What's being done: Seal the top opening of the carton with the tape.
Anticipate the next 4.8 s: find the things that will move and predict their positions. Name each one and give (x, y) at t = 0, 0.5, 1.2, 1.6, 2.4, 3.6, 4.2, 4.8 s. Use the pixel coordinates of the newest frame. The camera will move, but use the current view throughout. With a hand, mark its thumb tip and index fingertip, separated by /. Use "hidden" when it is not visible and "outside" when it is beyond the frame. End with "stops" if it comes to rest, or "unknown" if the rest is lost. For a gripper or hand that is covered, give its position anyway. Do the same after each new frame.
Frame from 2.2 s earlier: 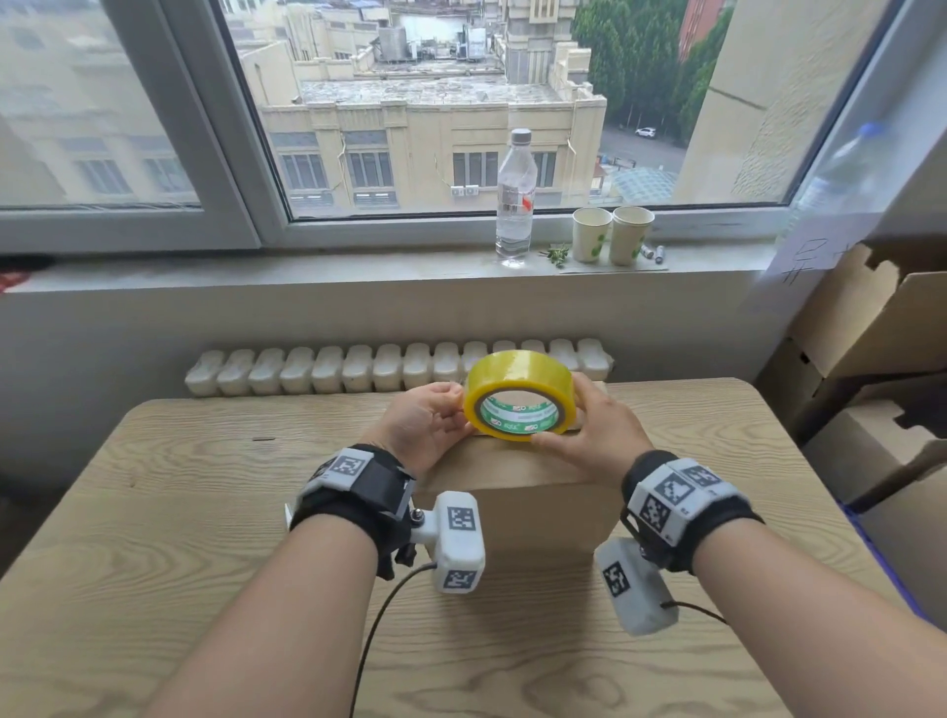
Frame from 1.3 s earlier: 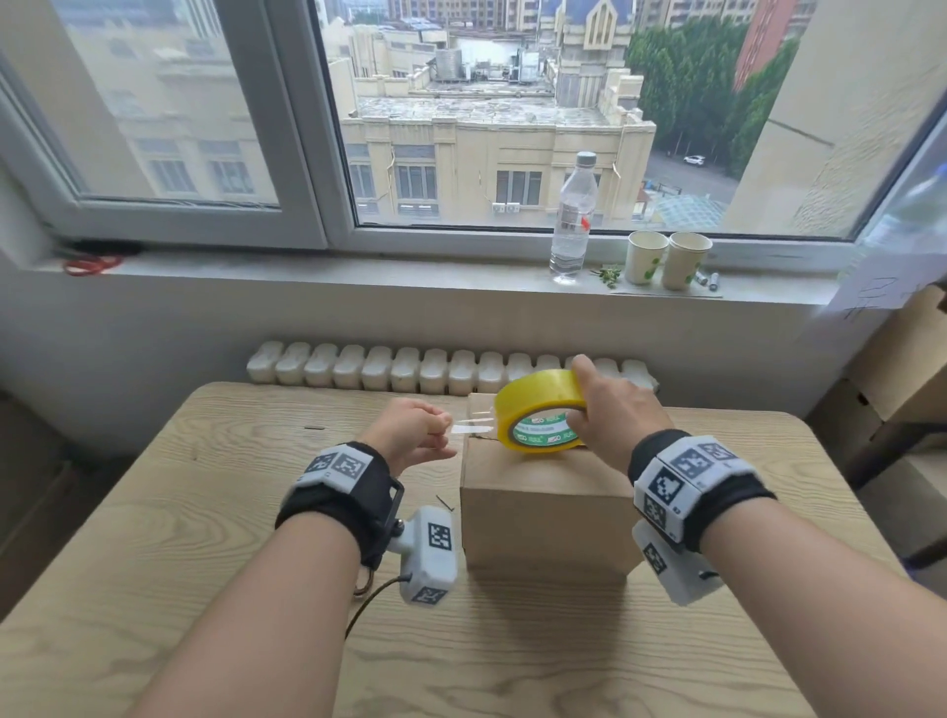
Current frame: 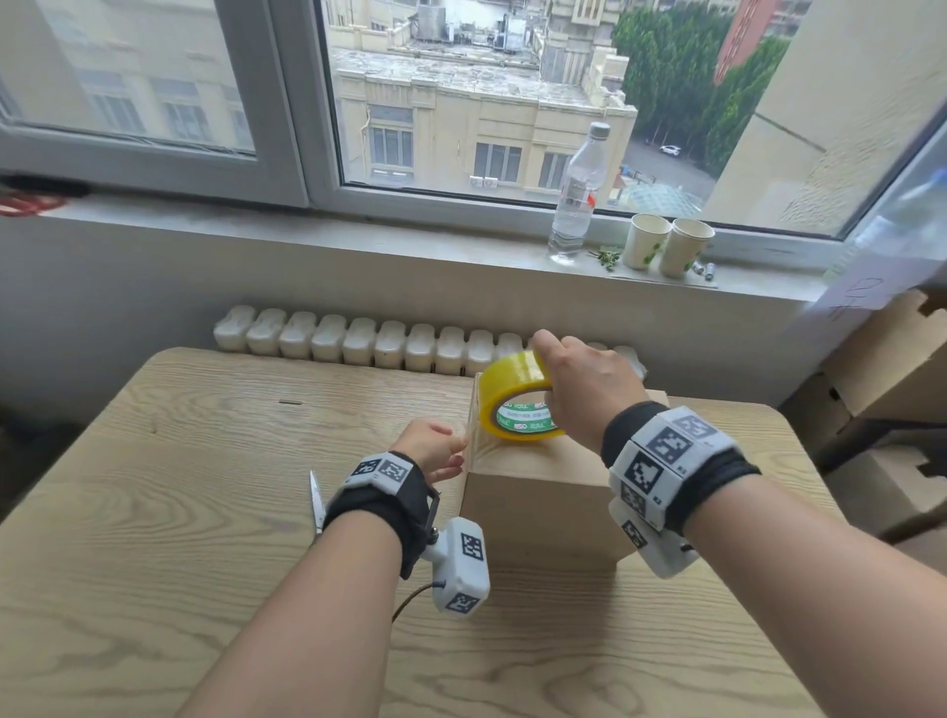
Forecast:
yellow tape roll: (521, 398) (525, 397) (539, 397) (545, 397) (610, 409) (602, 403) (619, 403) (669, 399)
left hand: (470, 442)/(459, 433) (468, 424)/(487, 371) (519, 456)/(521, 416) (529, 458)/(528, 412) (532, 462)/(536, 390) (566, 404)/(564, 363) (567, 405)/(566, 363) (559, 406)/(554, 361)
right hand: (566, 376)/(546, 362) (572, 381)/(551, 359) (556, 403)/(573, 387) (579, 395)/(584, 382) (637, 367)/(609, 360) (631, 384)/(610, 364) (636, 402)/(650, 411) (703, 397)/(716, 389)

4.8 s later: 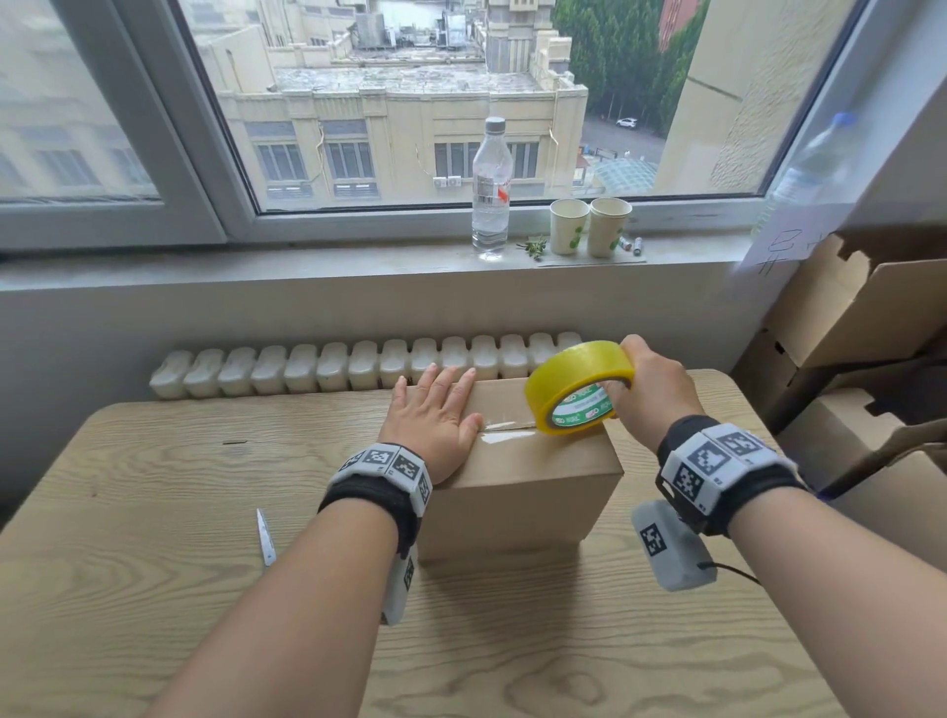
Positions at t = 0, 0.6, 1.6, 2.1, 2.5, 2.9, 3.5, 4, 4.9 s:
yellow tape roll: (577, 386) (597, 386) (585, 389) (633, 378) (652, 383) (655, 398) (648, 414) (644, 417) (572, 321)
brown cardboard carton: (513, 474) (513, 474) (513, 474) (513, 474) (513, 474) (513, 474) (513, 474) (513, 474) (545, 428)
left hand: (476, 410)/(470, 364) (503, 411)/(489, 364) (538, 405)/(533, 364) (539, 405)/(532, 363) (540, 403)/(533, 362) (560, 410)/(534, 363) (597, 394)/(551, 364) (642, 467)/(612, 371) (560, 441)/(533, 343)
right hand: (609, 380)/(619, 370) (619, 386)/(631, 381) (604, 381)/(624, 380) (648, 370)/(665, 372) (668, 376)/(684, 376) (669, 392)/(677, 385) (648, 419)/(662, 412) (643, 420)/(655, 427) (601, 300)/(610, 298)

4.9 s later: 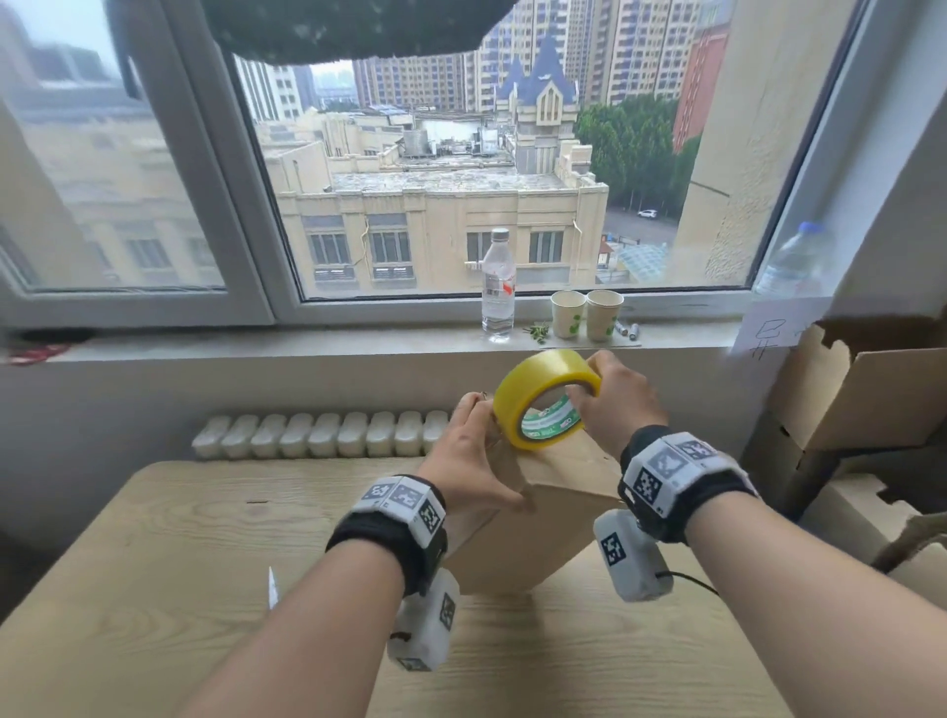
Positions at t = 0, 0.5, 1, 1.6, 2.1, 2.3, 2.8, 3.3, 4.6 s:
yellow tape roll: (546, 400) (408, 458) (430, 472) (445, 462) (432, 470) (442, 475) (467, 482) (485, 484) (454, 511)
brown cardboard carton: (536, 499) (451, 549) (461, 554) (462, 550) (457, 555) (457, 554) (470, 545) (483, 551) (481, 540)
left hand: (533, 506)/(513, 418) (422, 519)/(414, 474) (416, 537)/(410, 486) (418, 536)/(409, 475) (424, 518)/(402, 485) (427, 533)/(416, 463) (457, 551)/(448, 524) (472, 540)/(458, 523) (425, 581)/(422, 503)
right hand: (570, 383)/(578, 381) (434, 439)/(444, 420) (449, 456)/(460, 448) (477, 440)/(477, 429) (477, 438)/(462, 430) (474, 451)/(468, 430) (492, 446)/(486, 448) (509, 459)/(510, 449) (488, 542)/(498, 534)

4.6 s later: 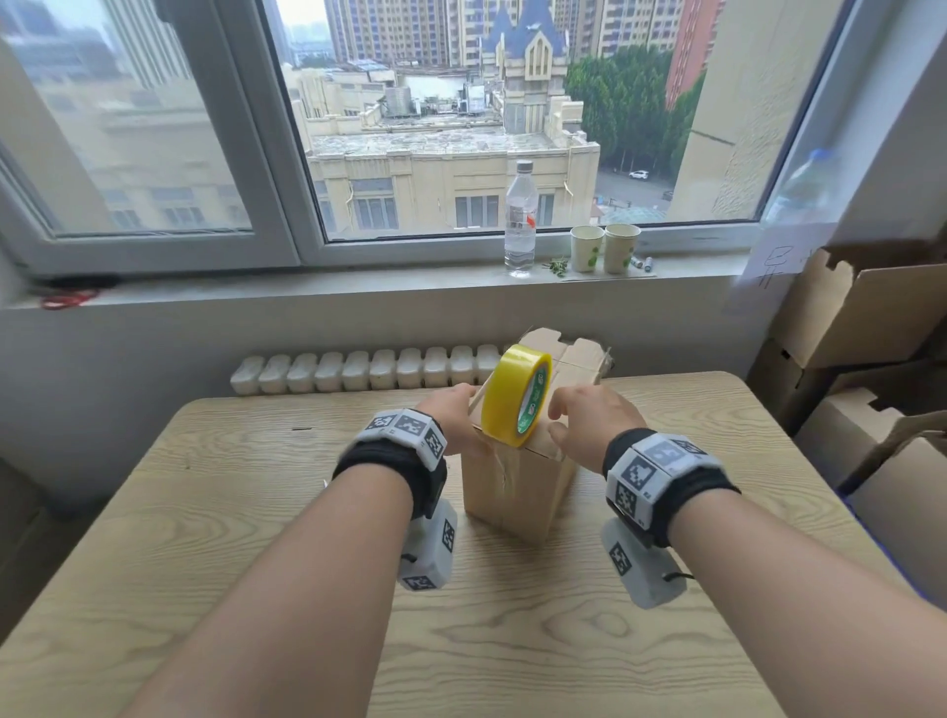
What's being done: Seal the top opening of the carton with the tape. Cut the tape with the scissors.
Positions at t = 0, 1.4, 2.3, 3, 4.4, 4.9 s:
yellow tape roll: (516, 395) (516, 395) (516, 395) (516, 395) (526, 360) (532, 358)
black-handled scissors: (325, 473) (325, 473) (384, 563) (496, 486) (578, 431) (629, 421)
left hand: (492, 453)/(479, 396) (323, 515)/(333, 484) (323, 565)/(333, 546) (490, 452)/(498, 394) (545, 391)/(547, 375) (550, 388)/(548, 376)
right hand: (548, 416)/(553, 414) (399, 507)/(404, 513) (406, 579)/(412, 564) (515, 492)/(507, 484) (593, 434)/(593, 436) (640, 450)/(633, 425)

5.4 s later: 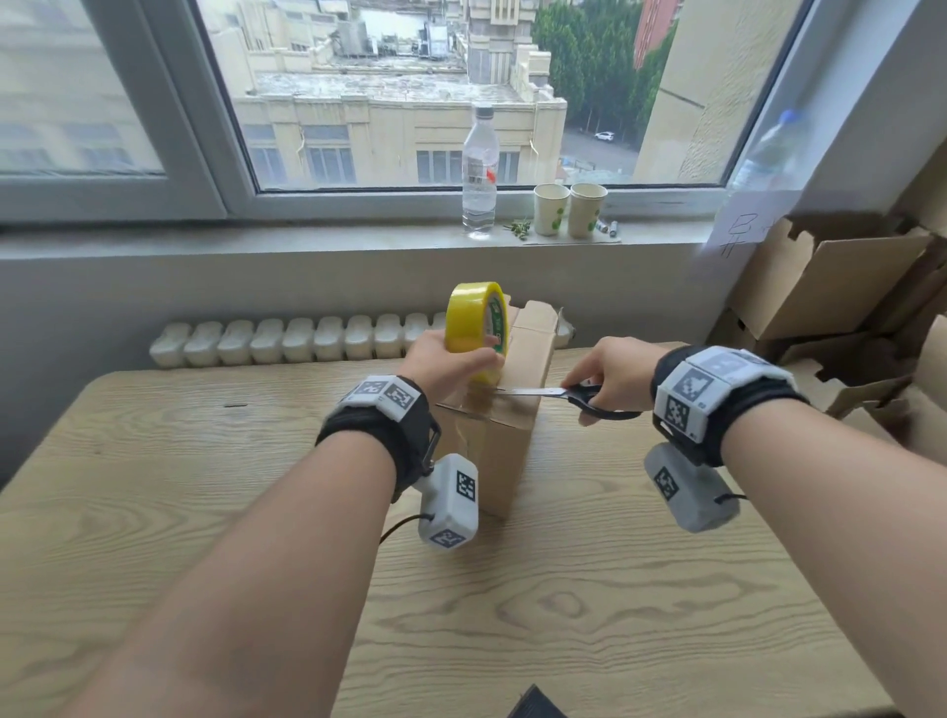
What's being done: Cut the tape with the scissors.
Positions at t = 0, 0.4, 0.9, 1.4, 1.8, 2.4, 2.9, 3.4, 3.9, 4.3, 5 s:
yellow tape roll: (476, 327) (479, 328) (442, 300) (330, 358) (266, 413) (292, 481) (303, 496) (317, 509) (321, 515) (320, 505) (324, 496)
black-handled scissors: (564, 394) (543, 390) (559, 354) (355, 342) (217, 403) (273, 481) (278, 487) (268, 538) stops
left hand: (497, 353)/(498, 339) (499, 355)/(501, 342) (473, 332)/(470, 303) (323, 414)/(326, 377) (252, 467)/(257, 434) (267, 527)/(280, 484) (264, 534)/(290, 502) (268, 521)/(299, 505) (270, 509)/(283, 494) (275, 501)/(286, 491) (288, 481)/(290, 477)
right hand: (576, 419)/(558, 391) (554, 406)/(549, 395) (572, 370)/(566, 362) (425, 357)/(423, 354) (344, 416)/(341, 415) (373, 507)/(374, 515) (383, 521)/(374, 513) (347, 540)/(323, 515) (332, 541)/(331, 534) (322, 549)/(340, 514) (320, 529)/(342, 502)

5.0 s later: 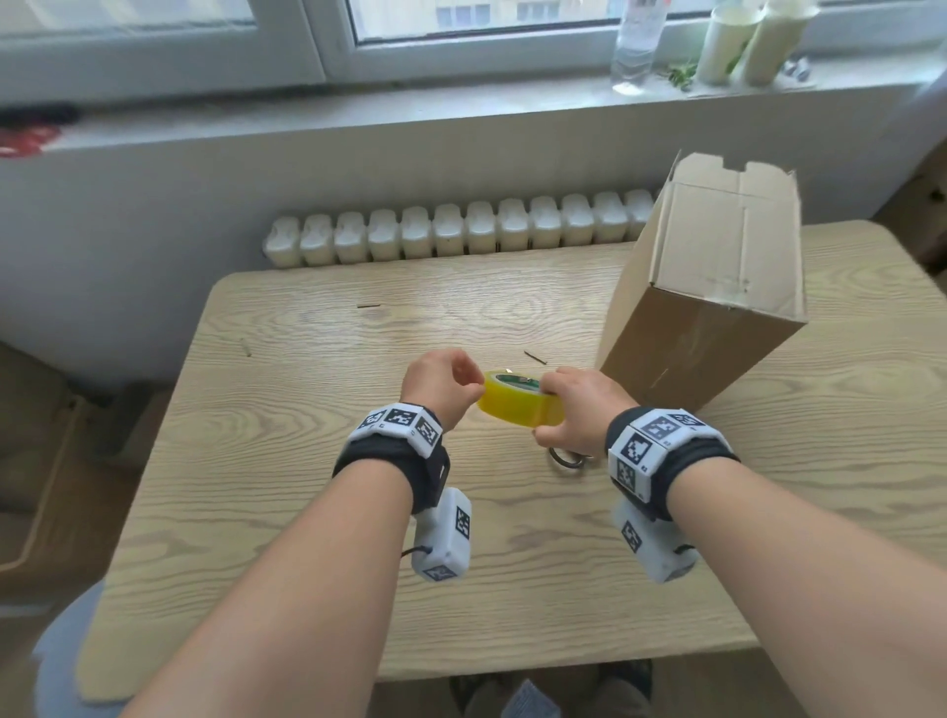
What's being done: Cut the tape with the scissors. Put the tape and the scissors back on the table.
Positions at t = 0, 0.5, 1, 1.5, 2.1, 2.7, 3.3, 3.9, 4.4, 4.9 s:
yellow tape roll: (521, 398) (527, 411) (533, 404) (525, 410) (547, 410) (584, 423) (575, 422) (492, 387) (468, 352) (467, 361)
black-handled scissors: (564, 453) (564, 453) (564, 453) (564, 453) (564, 453) (564, 453) (564, 453) (564, 453) (538, 408) (552, 422)
left hand: (481, 382)/(483, 379) (479, 383)/(493, 376) (481, 379)/(494, 352) (491, 363)/(494, 368) (518, 318)/(524, 323) (590, 284)/(592, 296) (561, 256)/(567, 265) (507, 263)/(509, 273) (479, 262)/(481, 268) (483, 268)/(482, 273)
right hand: (530, 431)/(539, 403) (529, 441)/(545, 414) (540, 441)/(548, 412) (521, 447)/(545, 417) (540, 391)/(536, 405) (569, 374)/(576, 429) (552, 356)/(565, 428) (525, 362)/(527, 396) (552, 434)/(562, 425) (571, 449)/(579, 428)

